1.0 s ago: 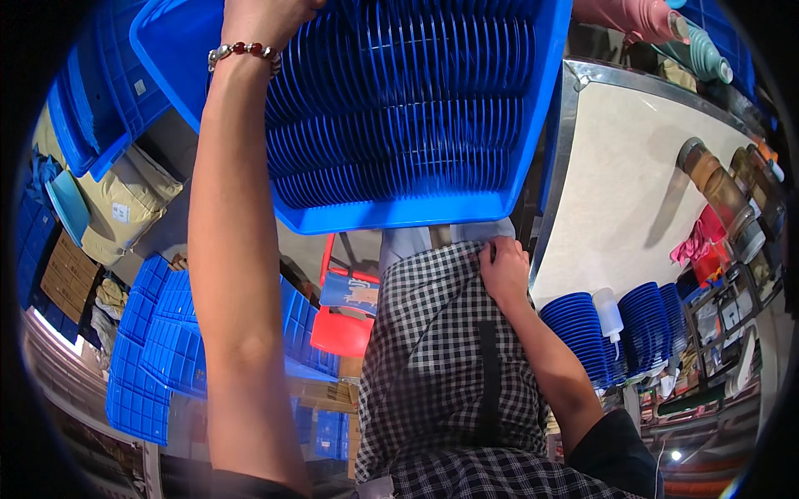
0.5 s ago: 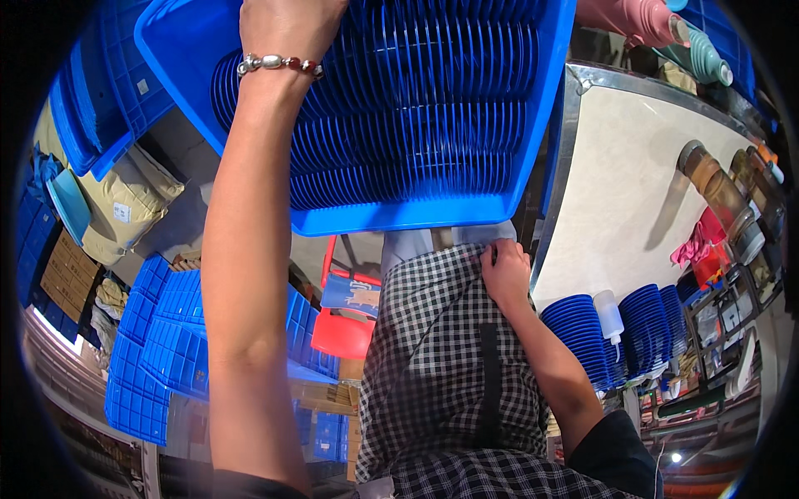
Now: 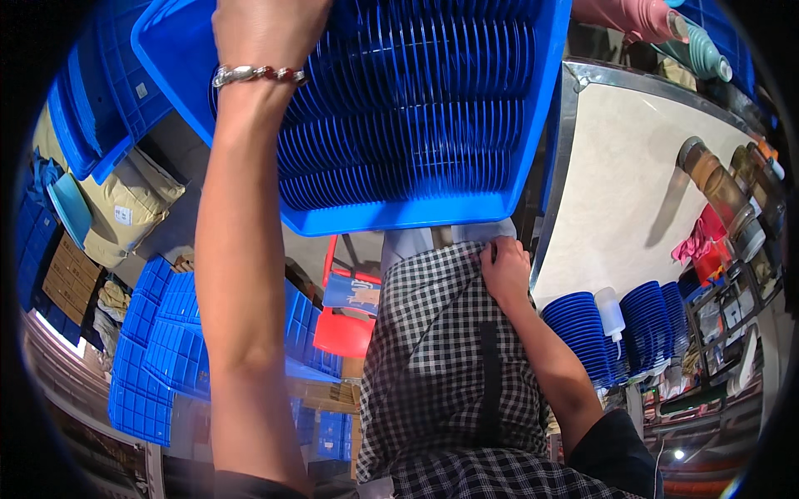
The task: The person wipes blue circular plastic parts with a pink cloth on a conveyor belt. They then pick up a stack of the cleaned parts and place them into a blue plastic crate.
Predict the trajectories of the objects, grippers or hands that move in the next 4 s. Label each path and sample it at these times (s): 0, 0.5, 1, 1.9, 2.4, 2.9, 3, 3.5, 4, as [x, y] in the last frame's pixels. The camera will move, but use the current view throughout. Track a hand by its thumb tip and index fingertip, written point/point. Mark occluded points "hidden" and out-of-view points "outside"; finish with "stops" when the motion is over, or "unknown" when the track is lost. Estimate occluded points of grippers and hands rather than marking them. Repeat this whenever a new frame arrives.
small stack of blue round plastic parts: [342, 12] [338, 22] [337, 24] [334, 27] hidden hidden hidden hidden hidden
left hand: outside outside outside outside outside outside outside [412, 319]/[398, 280] [366, 292]/[361, 271]
right hand: [489, 246]/[495, 246] [489, 246]/[495, 245] [489, 246]/[495, 245] [488, 245]/[495, 246] [488, 246]/[494, 246] [490, 244]/[495, 244] [490, 244]/[496, 245] [487, 242]/[491, 243] [464, 310]/[467, 302]

